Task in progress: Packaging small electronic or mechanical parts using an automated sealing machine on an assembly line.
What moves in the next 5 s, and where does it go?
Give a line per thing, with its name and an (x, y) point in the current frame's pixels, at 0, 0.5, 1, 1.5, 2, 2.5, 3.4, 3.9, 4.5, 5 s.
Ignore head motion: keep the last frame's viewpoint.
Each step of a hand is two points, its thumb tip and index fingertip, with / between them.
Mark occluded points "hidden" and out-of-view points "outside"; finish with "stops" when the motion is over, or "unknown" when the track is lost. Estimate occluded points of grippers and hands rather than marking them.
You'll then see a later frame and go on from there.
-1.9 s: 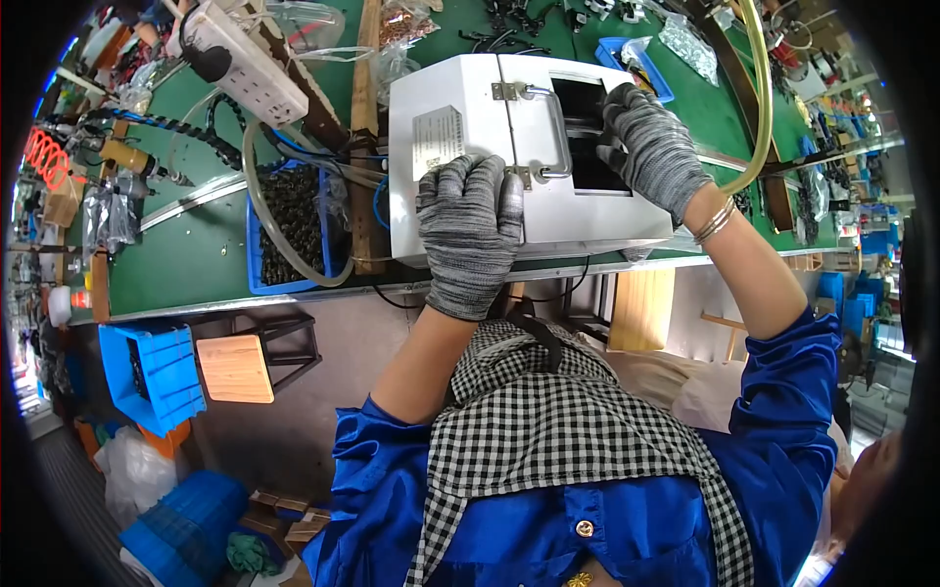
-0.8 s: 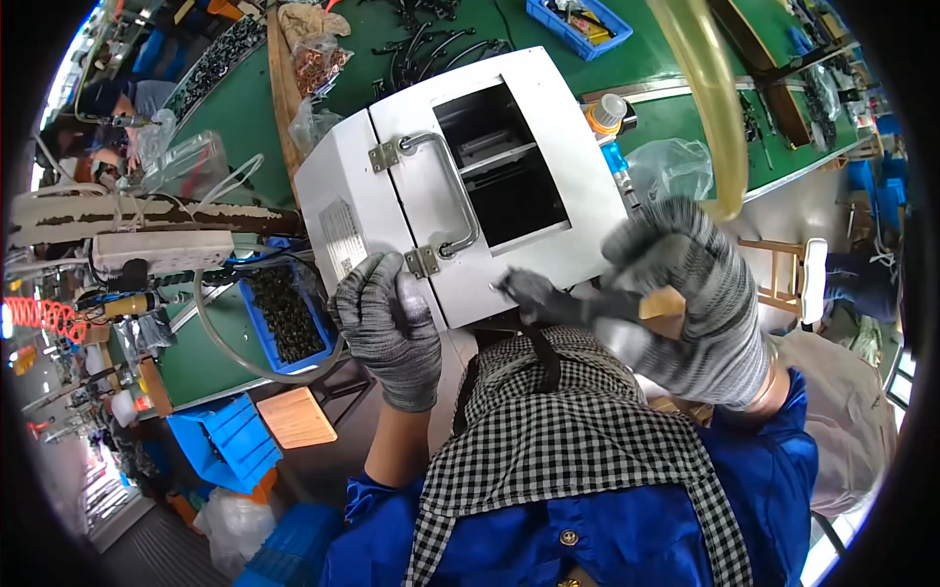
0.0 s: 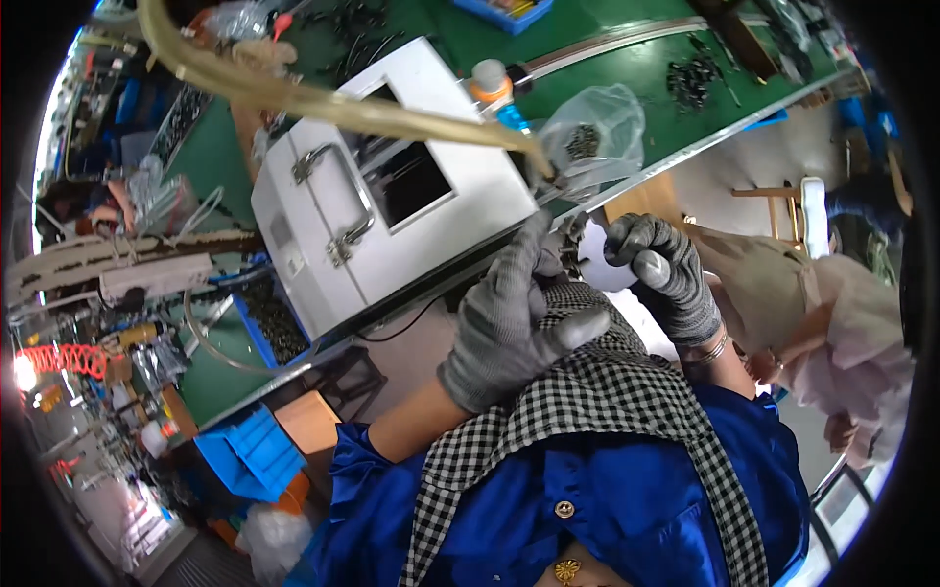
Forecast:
dark curved magnet piece: (576, 235) (666, 216) (616, 132) (679, 146) (687, 170) (618, 243) (643, 155) (671, 124) (497, 308) (418, 310)
clear plastic bag of small parts: (590, 142) (590, 142) (590, 142) (578, 139) (610, 132) (597, 140) stops
left hand: (596, 304)/(553, 235) (642, 133)/(611, 117) (573, 100)/(590, 103) (584, 132)/(561, 117) (626, 124)/(608, 100) (635, 254)/(621, 228) (500, 298)/(502, 316) (511, 295)/(510, 305) (471, 290)/(491, 276) (393, 296)/(424, 272)
right hand: (646, 269)/(624, 259) (682, 184)/(668, 184) (659, 143)/(650, 146) (710, 160)/(697, 150) (707, 183)/(692, 178) (658, 246)/(639, 243) (635, 166)/(639, 158) (650, 122)/(653, 114) (535, 326)/(506, 296) (460, 335)/(420, 304)

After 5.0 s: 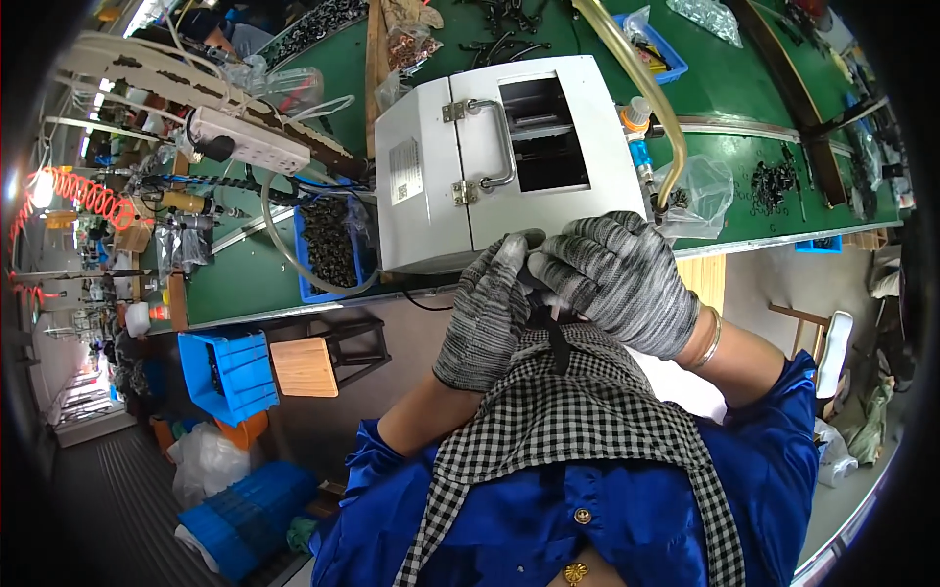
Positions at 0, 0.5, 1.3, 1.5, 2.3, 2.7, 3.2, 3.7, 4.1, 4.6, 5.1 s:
dark curved magnet piece: (532, 264) hidden hidden hidden hidden hidden hidden hidden hidden (549, 158) (639, 230)
left hand: (515, 242)/(542, 238) (497, 274)/(511, 254) (468, 200)/(465, 188) (469, 202)/(467, 193) (471, 205)/(471, 187) (468, 205)/(467, 192) (472, 200)/(472, 190) (474, 201)/(472, 188) (481, 201)/(482, 187) (479, 201)/(475, 184) (612, 239)/(604, 205)
right hand: (560, 300)/(544, 256) (554, 146)/(559, 129) (537, 161)/(540, 157) (540, 171)/(547, 166) (537, 177)/(540, 164) (536, 164)/(538, 157) (536, 163)/(536, 156) (535, 161)/(536, 154) (552, 151)/(553, 152) (570, 189)/(570, 190) (661, 284)/(657, 267)

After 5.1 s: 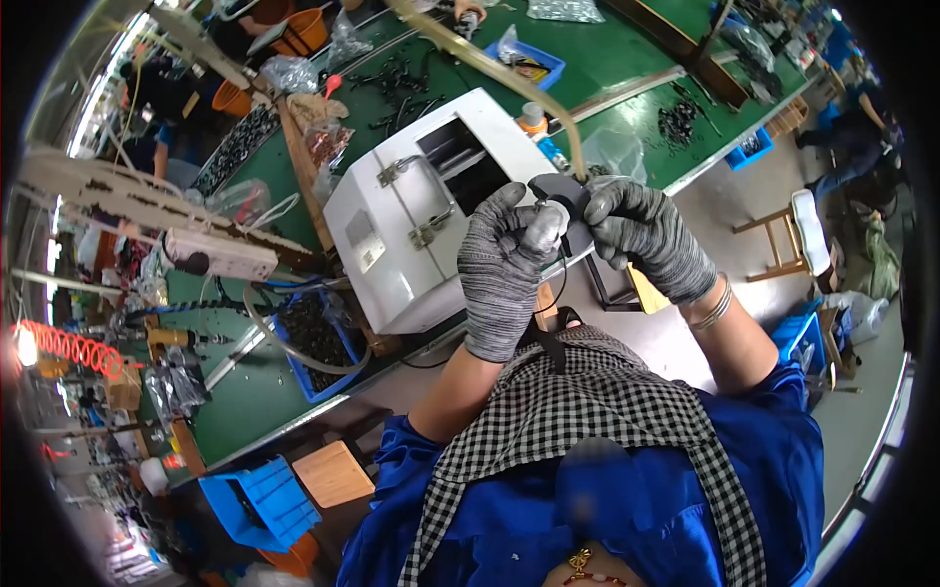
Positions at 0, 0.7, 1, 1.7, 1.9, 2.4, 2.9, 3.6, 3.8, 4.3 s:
dark curved magnet piece: (564, 197) (643, 163) (624, 151) (625, 139) (615, 152) (620, 146) (656, 221) (529, 273) (527, 258) (509, 276)
left hand: (546, 213)/(530, 193) (638, 157)/(631, 155) (610, 137)/(606, 140) (609, 146)/(600, 143) (604, 152)/(595, 146) (588, 161)/(579, 162) (649, 206)/(635, 193) (529, 279)/(509, 253) (525, 271)/(502, 244) (512, 294)/(484, 267)
right hand: (600, 226)/(591, 217) (663, 180)/(659, 175) (644, 155)/(639, 153) (650, 148)/(644, 148) (641, 155)/(639, 157) (652, 147)/(649, 145) (676, 225)/(670, 225) (557, 289)/(543, 253) (551, 279)/(536, 242) (530, 274)/(513, 266)

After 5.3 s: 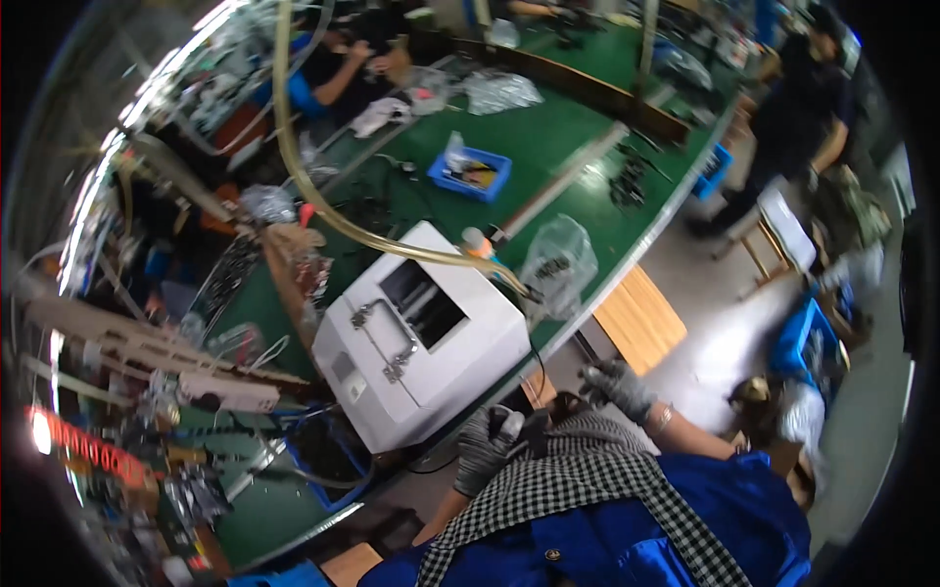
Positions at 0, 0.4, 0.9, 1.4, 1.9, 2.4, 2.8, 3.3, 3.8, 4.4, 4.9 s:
dark curved magnet piece: (554, 381) (579, 376) (610, 260) (616, 249) (620, 271) hidden hidden hidden hidden hidden hidden
clear plastic bag of small parts: (557, 267) (557, 267) (557, 267) (557, 267) (561, 272) (560, 291) (600, 346) (606, 459) (553, 532) (555, 539) (489, 540)
left hand: (517, 417)/(506, 416) (560, 378)/(551, 382) (532, 376)/(521, 374) (581, 302)/(548, 260) (575, 256)/(550, 260) (585, 278)/(580, 268) (658, 331)/(651, 309) (544, 469)/(570, 463) (507, 532)/(546, 500) (509, 542)/(548, 507) (449, 558)/(477, 525)
right hand: (587, 371)/(580, 378) (589, 357)/(573, 357) (617, 263)/(615, 265) (632, 239)/(631, 248) (618, 266)/(612, 266) (571, 294)/(565, 277) (639, 329)/(631, 316) (629, 438)/(615, 426) (561, 537)/(561, 524) (560, 533)/(567, 532) (507, 519)/(515, 526)

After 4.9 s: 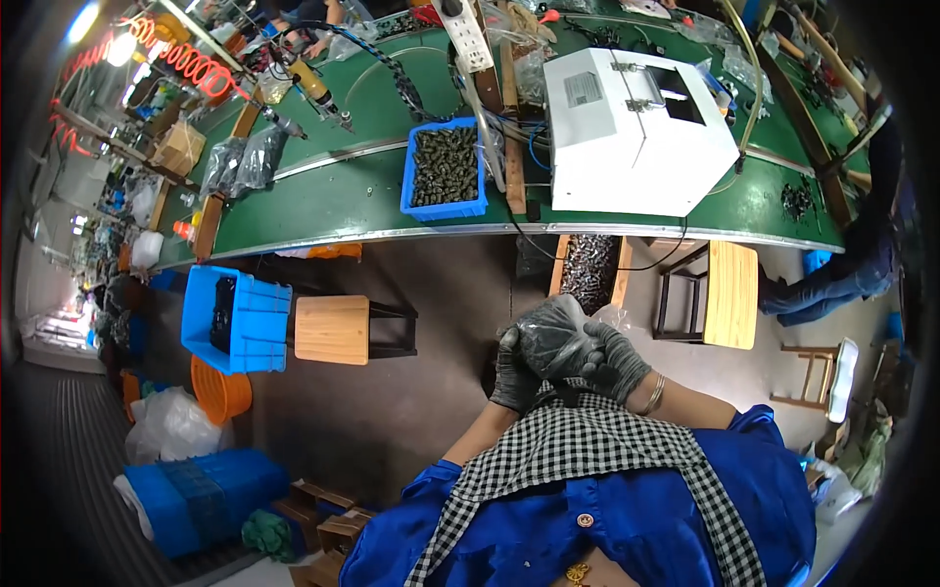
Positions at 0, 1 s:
clear plastic bag of small parts: (558, 336) (585, 467)
left hand: (503, 329)/(545, 321) (455, 283)/(459, 293)
right hand: (589, 327)/(588, 341) (580, 461)/(582, 462)

